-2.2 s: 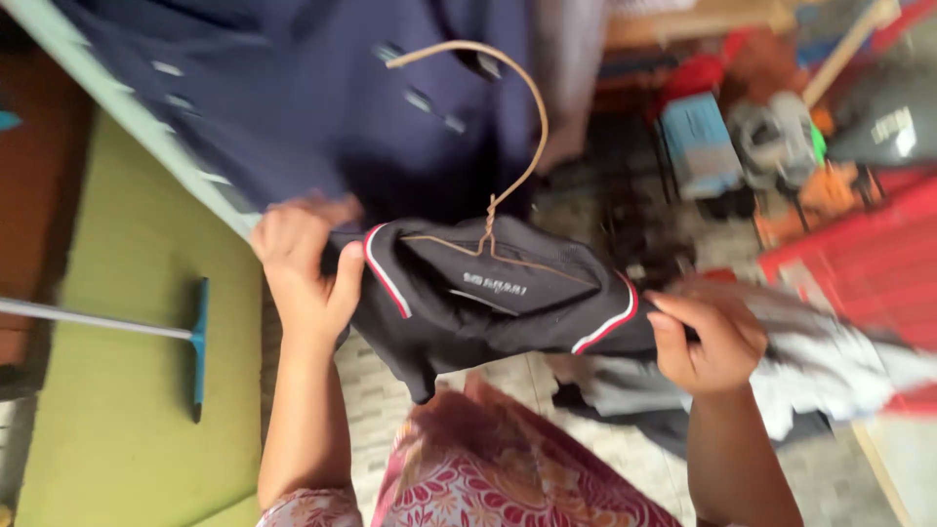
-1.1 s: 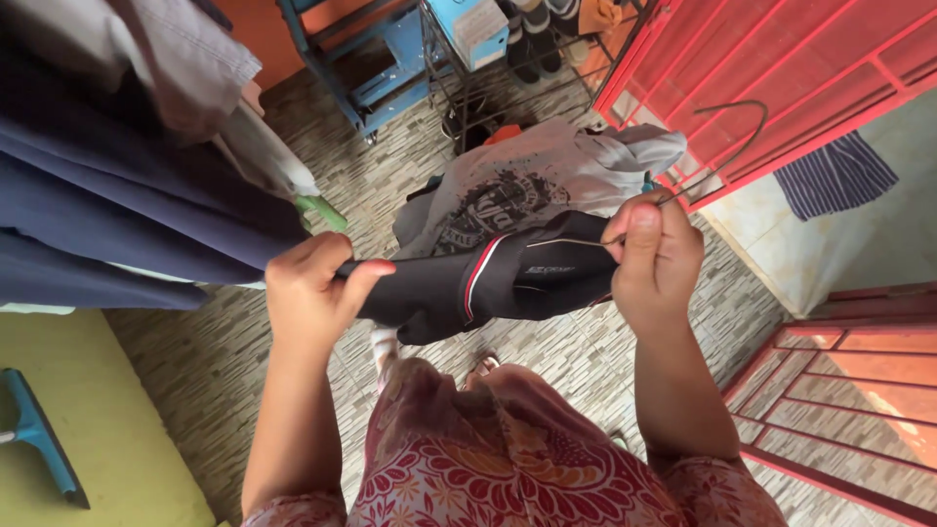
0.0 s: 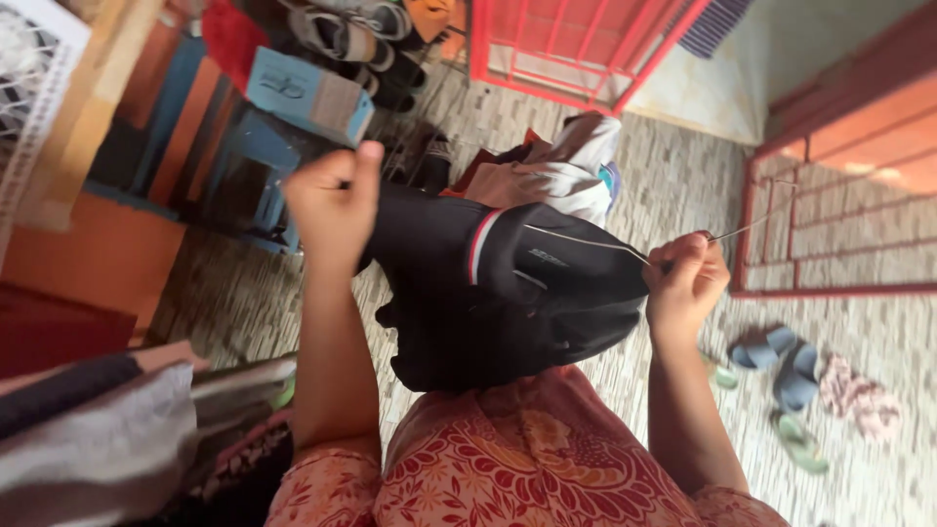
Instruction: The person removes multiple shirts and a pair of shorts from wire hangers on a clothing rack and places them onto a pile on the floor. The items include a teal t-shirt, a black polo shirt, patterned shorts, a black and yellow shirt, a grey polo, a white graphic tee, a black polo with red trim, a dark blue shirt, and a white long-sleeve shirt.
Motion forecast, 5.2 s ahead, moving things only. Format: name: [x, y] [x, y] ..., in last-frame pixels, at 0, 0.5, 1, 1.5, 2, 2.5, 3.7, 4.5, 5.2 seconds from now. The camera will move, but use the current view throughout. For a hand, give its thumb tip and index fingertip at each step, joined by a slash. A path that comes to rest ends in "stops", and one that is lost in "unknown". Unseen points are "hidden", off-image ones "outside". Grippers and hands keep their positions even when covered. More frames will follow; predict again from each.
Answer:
black polo shirt with red and white collar trim: [498, 293] [526, 295] [506, 286] [508, 295] [521, 294] [514, 290] [522, 297] [522, 284] [501, 283]
wire hanger with twisted neck: [641, 258] [620, 274] [630, 304] [628, 315] [616, 282] [676, 283] [699, 292] [686, 271] [672, 249]
left hand: [375, 149]/[358, 203] [543, 241]/[511, 196] [473, 191]/[473, 182] [469, 202]/[473, 194] [495, 218]/[499, 210] [392, 186]/[402, 172] [485, 235]/[498, 220] [599, 204]/[582, 153] [518, 181]/[559, 141]
right hand: [701, 234]/[666, 259] [660, 258]/[624, 275] [667, 287]/[629, 305] [695, 309]/[669, 325] [630, 257]/[733, 268] [748, 283]/[791, 266] [736, 277]/[777, 262] outside [760, 234]/[801, 209]

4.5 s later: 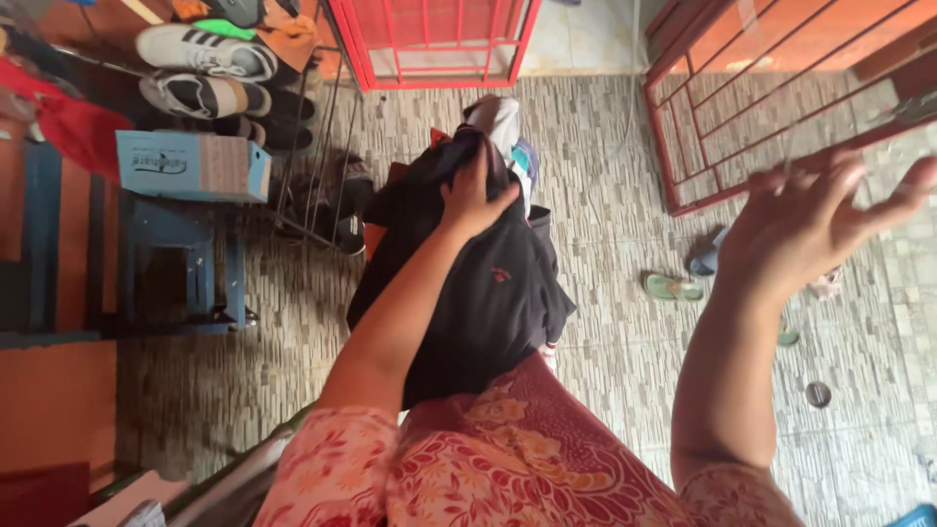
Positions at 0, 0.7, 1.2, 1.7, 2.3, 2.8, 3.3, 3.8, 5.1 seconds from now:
black polo shirt with red and white collar trim: [471, 285] [451, 293] stops
wire hanger with twisted neck: [609, 232] [588, 220] [484, 338] outside hidden hidden outside hidden hidden
left hand: [516, 186]/[483, 141] [412, 215]/[442, 155] [462, 474]/[465, 475] outside outside outside outside outside outside
right hand: [863, 159]/[929, 168] [658, 183]/[685, 148] [552, 329]/[537, 326] [394, 486]/[384, 492] unknown

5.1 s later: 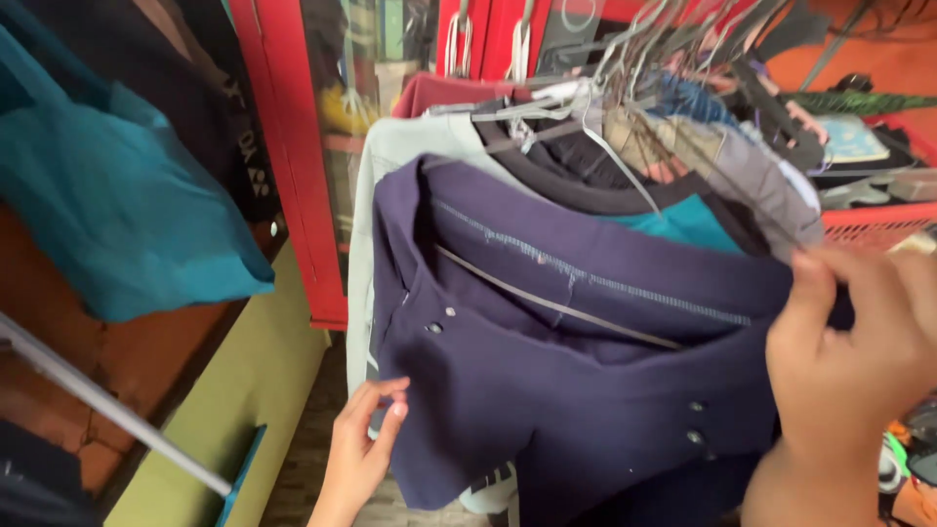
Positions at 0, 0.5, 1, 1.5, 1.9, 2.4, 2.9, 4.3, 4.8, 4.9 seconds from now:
navy blue buttoned shorts: [571, 366] outside outside outside outside outside outside outside hidden hidden
thin dark wire hanger: [578, 205] [695, 486] outside outside outside outside outside outside [522, 361] [446, 286]
left hand: [400, 404]/[408, 384] [452, 470]/[434, 488] outside outside outside outside outside outside outside outside
right hand: [818, 244]/[803, 262] outside outside outside outside outside outside outside [689, 436]/[665, 421] [665, 402]/[630, 371]

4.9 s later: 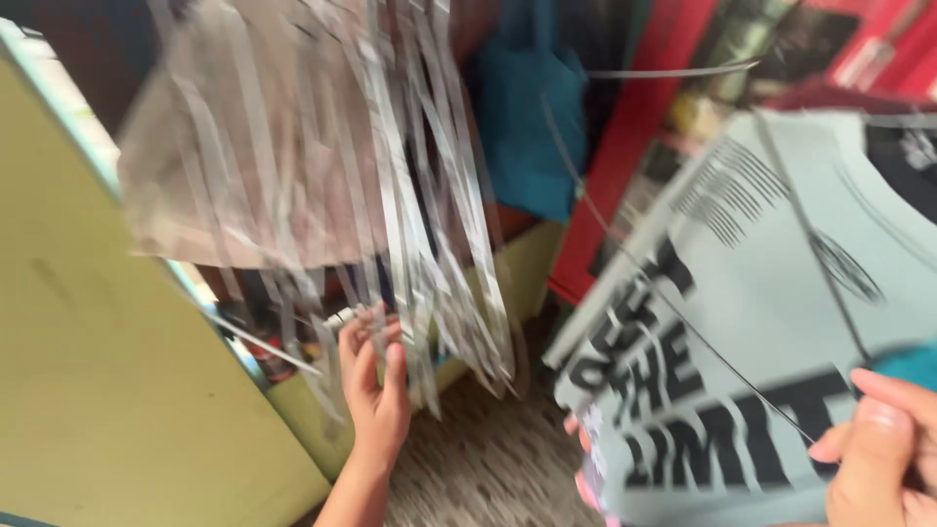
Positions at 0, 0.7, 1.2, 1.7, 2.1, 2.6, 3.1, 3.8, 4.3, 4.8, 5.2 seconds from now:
thin dark wire hanger: [725, 212] [582, 142] [536, 138] hidden hidden hidden hidden hidden hidden hidden hidden
teal shirt with red inner collar: [908, 366] [908, 366] [908, 366] [908, 366] outside outside outside outside outside outside outside
left hand: [389, 349]/[391, 333] [341, 349]/[351, 330] [355, 342]/[366, 332] [439, 327]/[452, 317] [490, 339]/[500, 329] unknown
right hand: [892, 410]/[866, 373] [666, 286]/[660, 255] [625, 269]/[609, 242] outside outside outside outside outside outside outside outside

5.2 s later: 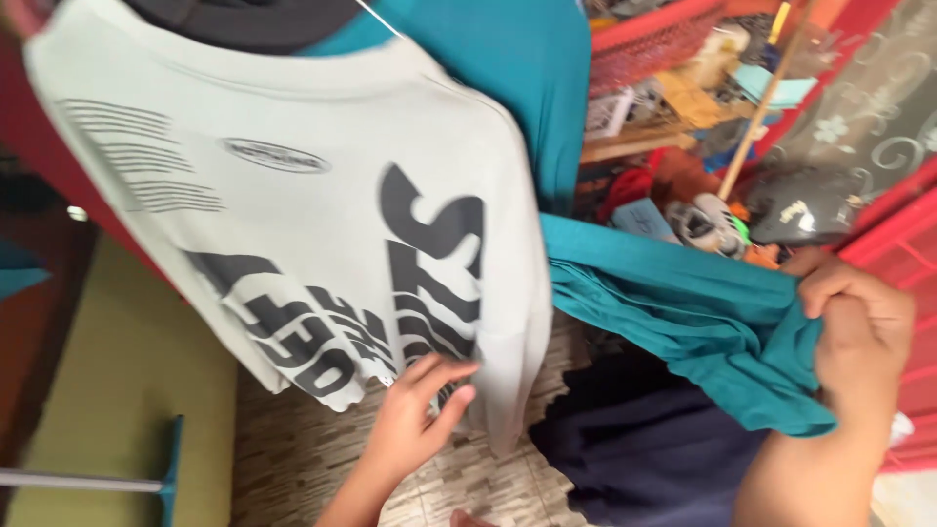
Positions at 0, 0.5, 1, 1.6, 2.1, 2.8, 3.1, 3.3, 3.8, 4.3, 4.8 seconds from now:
teal shirt with red inner collar: [630, 278] [698, 357] [556, 140] [556, 140] [556, 140] [503, 144] [514, 148] [533, 154] [585, 276] [747, 429] [739, 473]
brownish twisted wire hanger: hidden hidden hidden hidden hidden outside outside outside [734, 198] outside [892, 494]
left hand: [469, 389]/[478, 370] [534, 342]/[485, 322] [464, 398]/[442, 368] [457, 395]/[448, 354] [407, 347]/[420, 335] [365, 328]/[361, 303] [368, 332]/[363, 306] [359, 337]/[356, 312] [452, 370]/[456, 349] [706, 363]/[662, 299] [775, 393]/[763, 378]
right hand: [818, 310]/[807, 318] [772, 393]/[790, 418] [605, 343]/[600, 346] [413, 123]/[433, 125] [461, 82]/[468, 73] outside outside outside [894, 166]/[854, 204] outside [932, 486]/[890, 487]

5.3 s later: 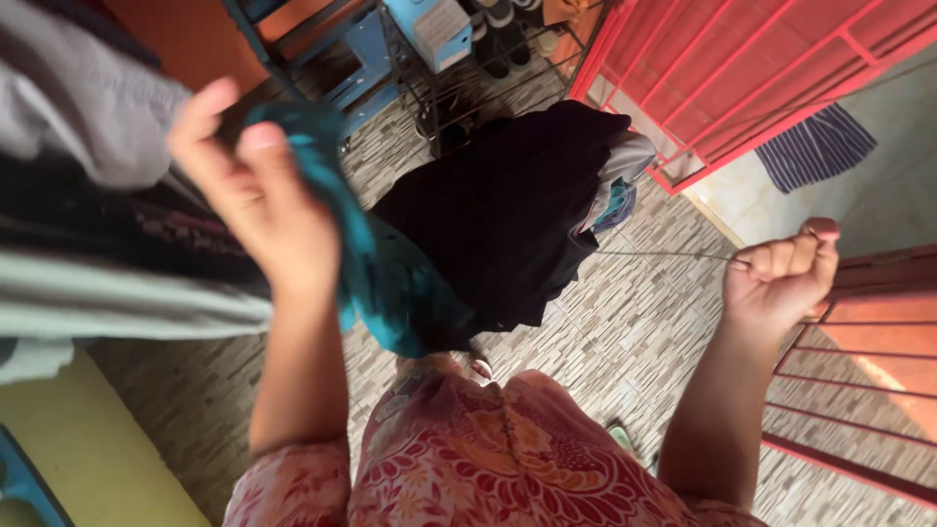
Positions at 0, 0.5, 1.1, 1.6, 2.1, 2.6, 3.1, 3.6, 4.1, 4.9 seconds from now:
teal shirt with red inner collar: [366, 256] [529, 193] [513, 205] [510, 186] [510, 186] [510, 186] hidden hidden hidden hidden
brownish twisted wire hanger: [747, 234] [738, 283] [674, 304] [562, 234] [285, 288] outside outside hidden outside hidden
left hand: [252, 137]/[224, 99] [645, 92]/[669, 54] [563, 150]/[570, 139] [471, 206]/[465, 206] [117, 404]/[129, 392] outside outside outside outside outside
right hand: [828, 240]/[829, 236] [823, 352]/[819, 344] [719, 285]/[700, 287] [585, 220]/[576, 231] [446, 196]/[453, 227] [135, 47]/[202, 125] outside unknown

